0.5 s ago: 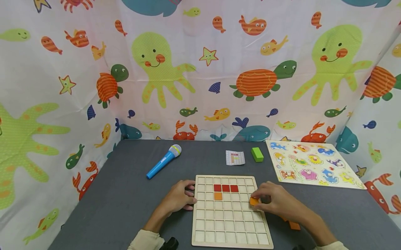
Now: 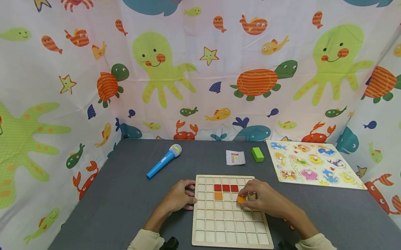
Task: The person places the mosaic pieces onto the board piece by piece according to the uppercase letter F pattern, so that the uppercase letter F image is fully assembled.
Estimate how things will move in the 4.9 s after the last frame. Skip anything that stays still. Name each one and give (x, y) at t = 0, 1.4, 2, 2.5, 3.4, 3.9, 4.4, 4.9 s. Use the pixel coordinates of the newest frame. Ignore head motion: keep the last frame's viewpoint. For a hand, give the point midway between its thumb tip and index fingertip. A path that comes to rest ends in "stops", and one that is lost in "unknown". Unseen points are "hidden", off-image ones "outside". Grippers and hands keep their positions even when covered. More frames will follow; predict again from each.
orange square mosaic tile: (241, 199) (220, 203) stops
right hand: (240, 199) (219, 203) (218, 204) (224, 203) (253, 204) (269, 210) (284, 215) (289, 218)

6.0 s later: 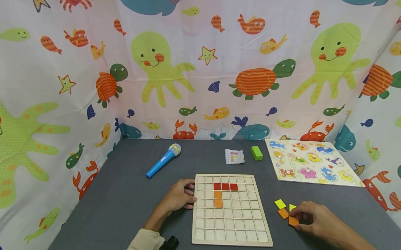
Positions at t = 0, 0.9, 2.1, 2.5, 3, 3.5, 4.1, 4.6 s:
orange square mosaic tile: (293, 222) (272, 213) (236, 211) (228, 211) (221, 211) stops
right hand: (291, 219) (270, 212) (234, 211) (227, 211) (220, 212) (219, 211) (222, 212) (235, 210)

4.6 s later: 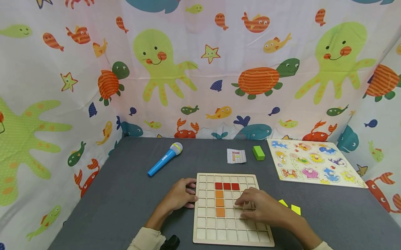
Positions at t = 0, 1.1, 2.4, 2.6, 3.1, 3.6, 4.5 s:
orange square mosaic tile: (286, 213) (286, 213) (288, 216) (288, 216) (278, 213) (267, 211) (247, 211)
right hand: (237, 210) (273, 210) (286, 215) (285, 214) (275, 213) (264, 211) (245, 211)

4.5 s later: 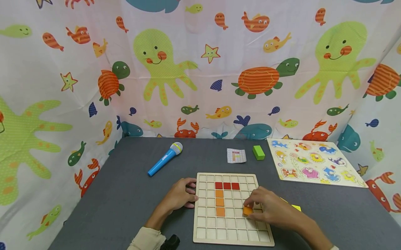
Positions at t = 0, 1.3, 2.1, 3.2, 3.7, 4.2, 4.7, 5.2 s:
orange square mosaic tile: (247, 210) (226, 217) (222, 221) stops
right hand: (245, 211) (225, 218) (222, 221) (229, 218) (247, 212) (258, 204) (268, 200) (276, 200)

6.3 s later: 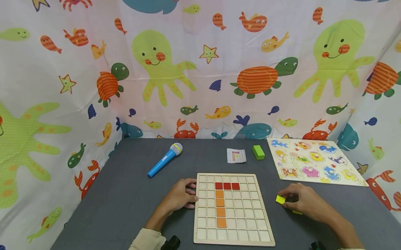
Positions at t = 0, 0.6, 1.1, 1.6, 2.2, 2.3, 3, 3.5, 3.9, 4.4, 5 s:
yellow square mosaic tile: (280, 199) (270, 199) (256, 199) (245, 201) (235, 201) (234, 202) (231, 203) stops
right hand: (280, 200) (269, 200) (255, 199) (245, 199) (236, 200) (235, 201) (231, 201) (230, 202) (231, 202) (240, 199) (259, 199)

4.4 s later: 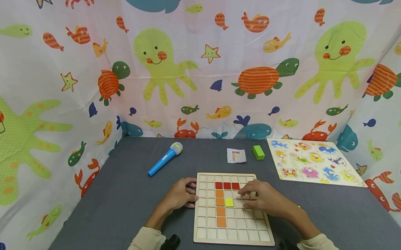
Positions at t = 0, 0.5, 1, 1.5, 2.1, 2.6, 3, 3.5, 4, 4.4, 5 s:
yellow square mosaic tile: (299, 207) (299, 207) (299, 207) (299, 207) (296, 209) (292, 207) (279, 204) (265, 201) (252, 199) (245, 200) (240, 202)
right hand: (241, 198) (259, 198) (278, 203) (290, 206) (294, 207) (289, 206) (278, 205) (263, 200) (251, 199) (243, 200) (239, 201)

